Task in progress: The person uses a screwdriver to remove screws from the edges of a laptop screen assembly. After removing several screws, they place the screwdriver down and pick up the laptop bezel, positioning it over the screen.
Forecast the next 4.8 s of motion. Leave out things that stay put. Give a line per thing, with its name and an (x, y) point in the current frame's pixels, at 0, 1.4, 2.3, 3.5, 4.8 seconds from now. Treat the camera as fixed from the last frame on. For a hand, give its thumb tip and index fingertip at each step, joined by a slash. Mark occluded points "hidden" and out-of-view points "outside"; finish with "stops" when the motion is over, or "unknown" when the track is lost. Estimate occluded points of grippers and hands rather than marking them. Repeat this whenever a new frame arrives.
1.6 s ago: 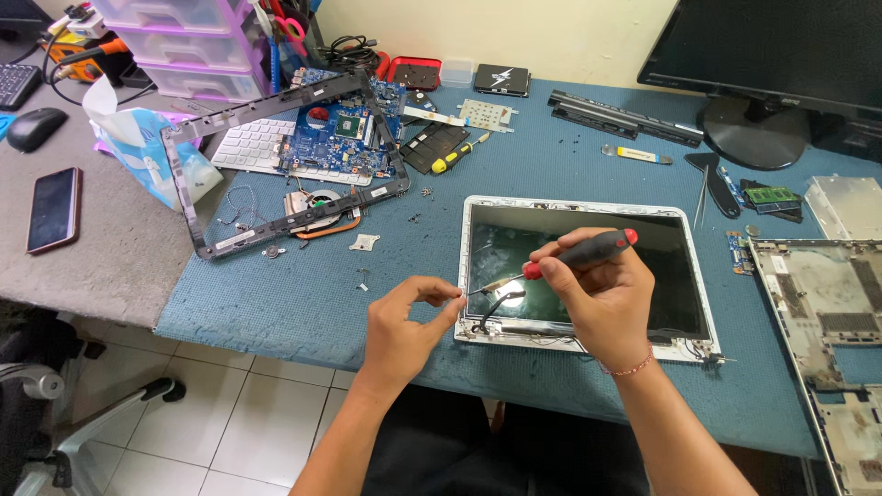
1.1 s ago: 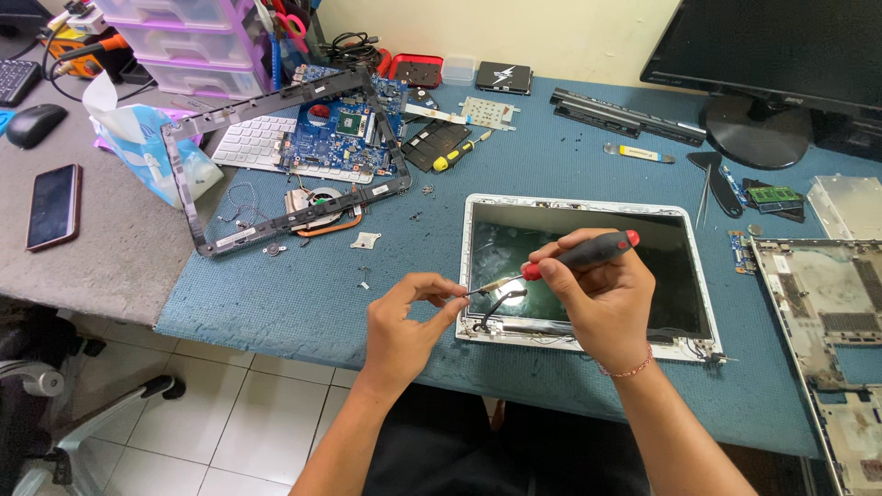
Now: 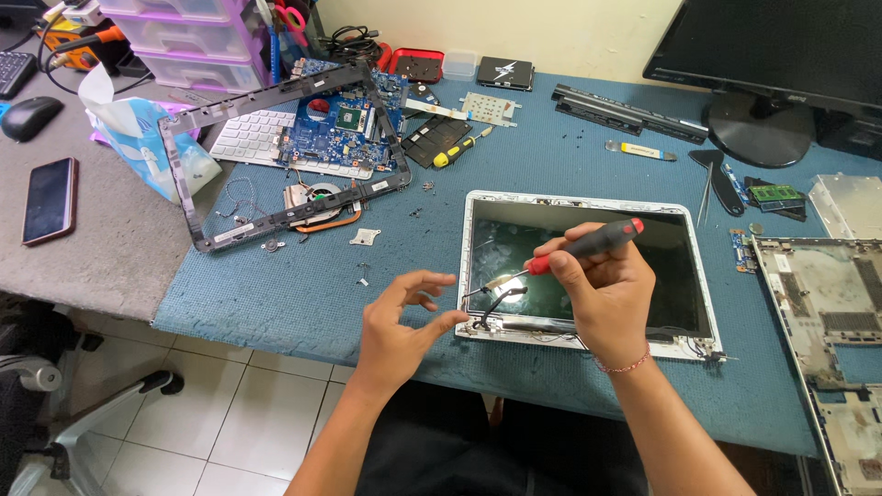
red and black screwdriver: (573, 251) (538, 262) (550, 265) (560, 276) (562, 279)
left hand: (469, 314)/(444, 282) (480, 346)/(473, 317) (486, 348)/(478, 335) (477, 328)/(474, 324) (477, 327)/(471, 327)
right hand: (556, 255)/(570, 236) (518, 273)/(529, 251) (530, 276)/(540, 255) (542, 288)/(554, 264) (536, 288)/(554, 271)

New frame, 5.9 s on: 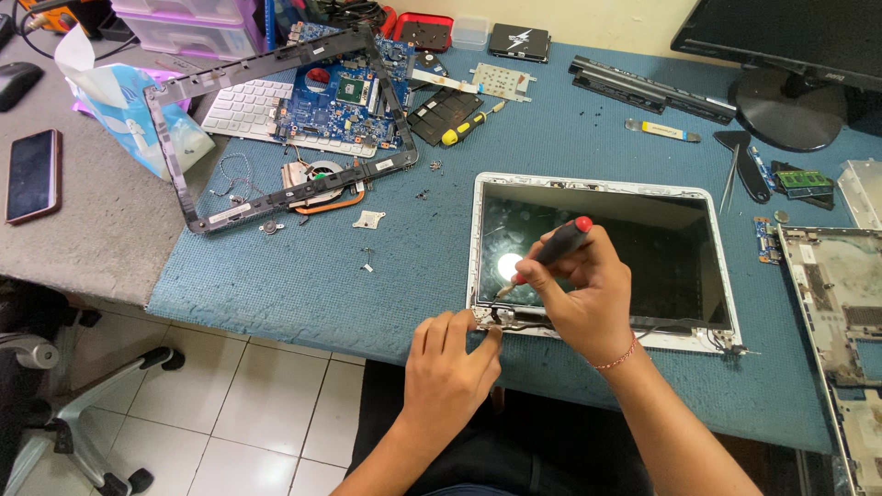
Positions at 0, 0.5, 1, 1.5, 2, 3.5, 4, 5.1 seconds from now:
red and black screwdriver: (549, 255) (520, 271) (517, 273) (507, 285) (506, 292) (498, 284) (491, 284) (587, 279)
left hand: (493, 339)/(497, 327) (489, 351)/(494, 330) (489, 351)/(494, 328) (467, 337)/(454, 336) (526, 286)/(508, 284) (503, 271)/(512, 263) (515, 284)/(493, 234) (495, 303)/(499, 299)
right hand: (521, 265)/(547, 248) (493, 289)/(523, 262) (491, 292)/(519, 263) (479, 305)/(510, 283) (490, 290)/(502, 294) (489, 299)/(488, 285) (478, 301)/(492, 298) (564, 284)/(573, 268)

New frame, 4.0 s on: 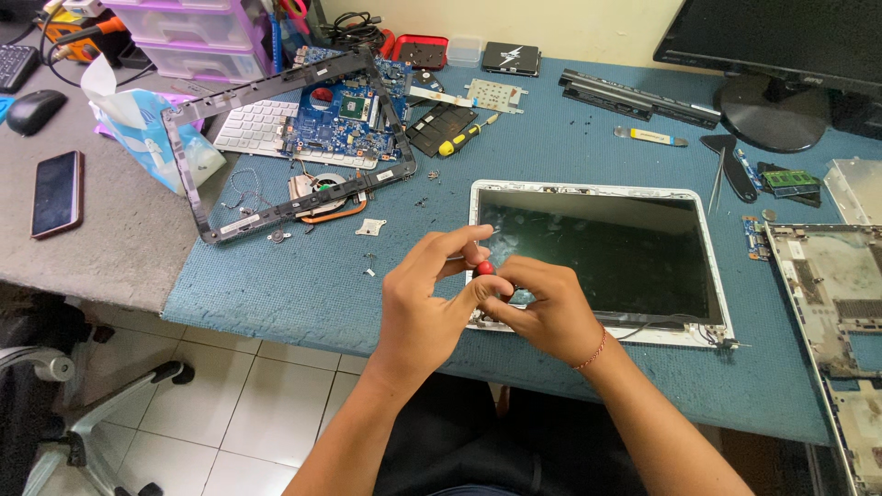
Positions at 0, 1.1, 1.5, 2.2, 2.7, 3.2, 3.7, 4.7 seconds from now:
red and black screwdriver: (487, 278) (578, 273) (567, 276) (590, 274) (589, 273) (592, 269) (589, 274) (590, 278)
left hand: (507, 274)/(485, 229) (492, 298)/(495, 294) (484, 285)/(488, 286) (470, 283)/(467, 276) (470, 285)/(469, 278) (472, 286)/(471, 279) (475, 288)/(473, 282) (480, 289)/(479, 285)
right hand: (476, 298)/(489, 294) (557, 279)/(565, 264) (543, 281)/(553, 267) (561, 278)/(574, 264) (560, 277)/(574, 266) (567, 268)/(587, 260) (559, 275)/(582, 266) (555, 280)/(578, 268)

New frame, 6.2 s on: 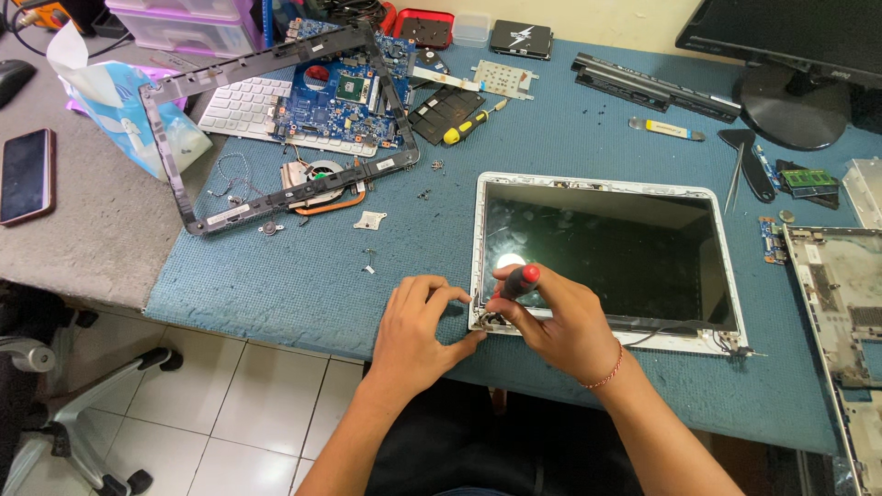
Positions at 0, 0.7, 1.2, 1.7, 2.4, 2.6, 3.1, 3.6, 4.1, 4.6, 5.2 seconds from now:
left hand: (478, 331)/(465, 303) (479, 331)/(474, 319) (480, 331)/(475, 317) (479, 329)/(472, 302) (474, 322)/(468, 304) (474, 323)/(469, 302) (470, 287)/(486, 279) (492, 262)/(514, 258) (502, 271)/(526, 271) (518, 280)/(522, 263) (521, 278)/(524, 265)
right hand: (491, 298)/(495, 273) (494, 303)/(496, 282) (494, 305)/(491, 283) (497, 305)/(490, 287) (494, 294)/(488, 273) (491, 297)/(483, 276) (472, 295)/(493, 287) (486, 300)/(491, 294) (482, 306)/(486, 288) (474, 304)/(493, 282) (479, 296)/(489, 276)

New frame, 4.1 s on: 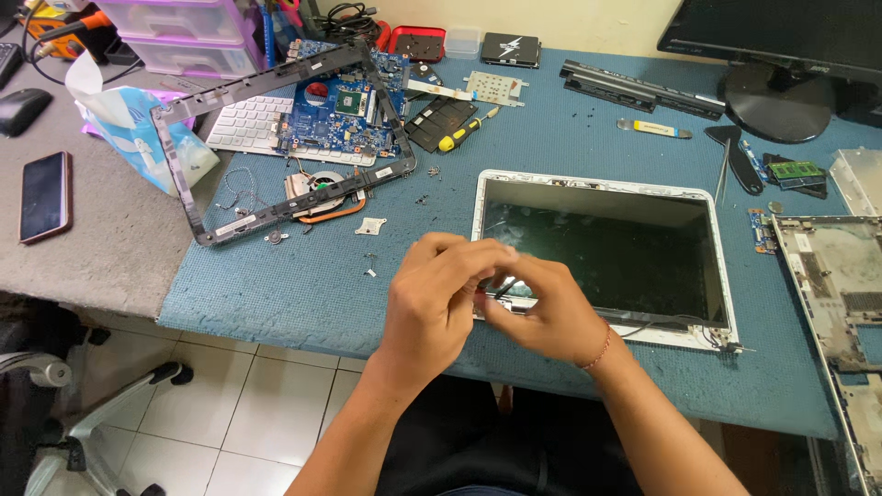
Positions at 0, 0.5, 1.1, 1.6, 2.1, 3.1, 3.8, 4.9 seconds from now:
red and black screwdriver: (491, 282) (497, 278) (496, 277) (499, 282) (503, 285) (647, 147) (652, 168) (641, 176)
left hand: (489, 260)/(511, 260) (504, 270)/(507, 252) (507, 267)/(509, 254) (490, 259)/(520, 274) (501, 265)/(509, 277) (549, 157)/(555, 140) (561, 171)/(564, 162) (553, 170)/(552, 168)
right hand: (476, 300)/(478, 281) (468, 299)/(486, 277) (473, 291)/(482, 272) (473, 294)/(484, 282) (474, 298)/(489, 300) (618, 156)/(636, 126) (624, 182)/(640, 173) (618, 189)/(634, 179)

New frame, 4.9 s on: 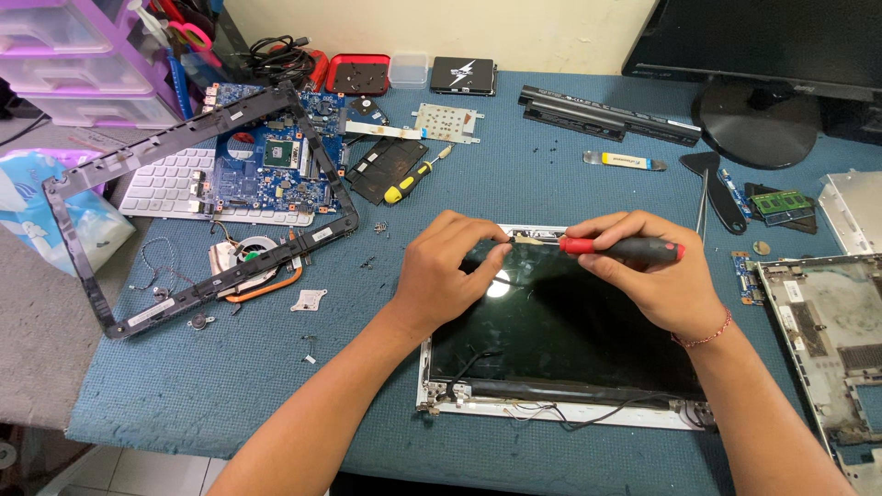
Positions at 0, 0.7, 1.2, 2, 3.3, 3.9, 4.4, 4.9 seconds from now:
red and black screwdriver: (606, 248) (623, 231) (623, 230) (626, 229) (631, 217) (579, 180) (483, 163) (475, 176)
left hand: (505, 243)/(503, 241) (496, 238)/(495, 241) (493, 238)/(497, 241) (499, 239)/(499, 238) (497, 270)/(494, 215) (467, 265)/(451, 228) stops
right hand: (582, 263)/(599, 252) (605, 237)/(623, 225) (610, 234)/(626, 221) (609, 236)/(625, 224) (631, 217)/(627, 209) (550, 195)/(563, 144) (469, 175)/(472, 140) (461, 190)/(462, 158)

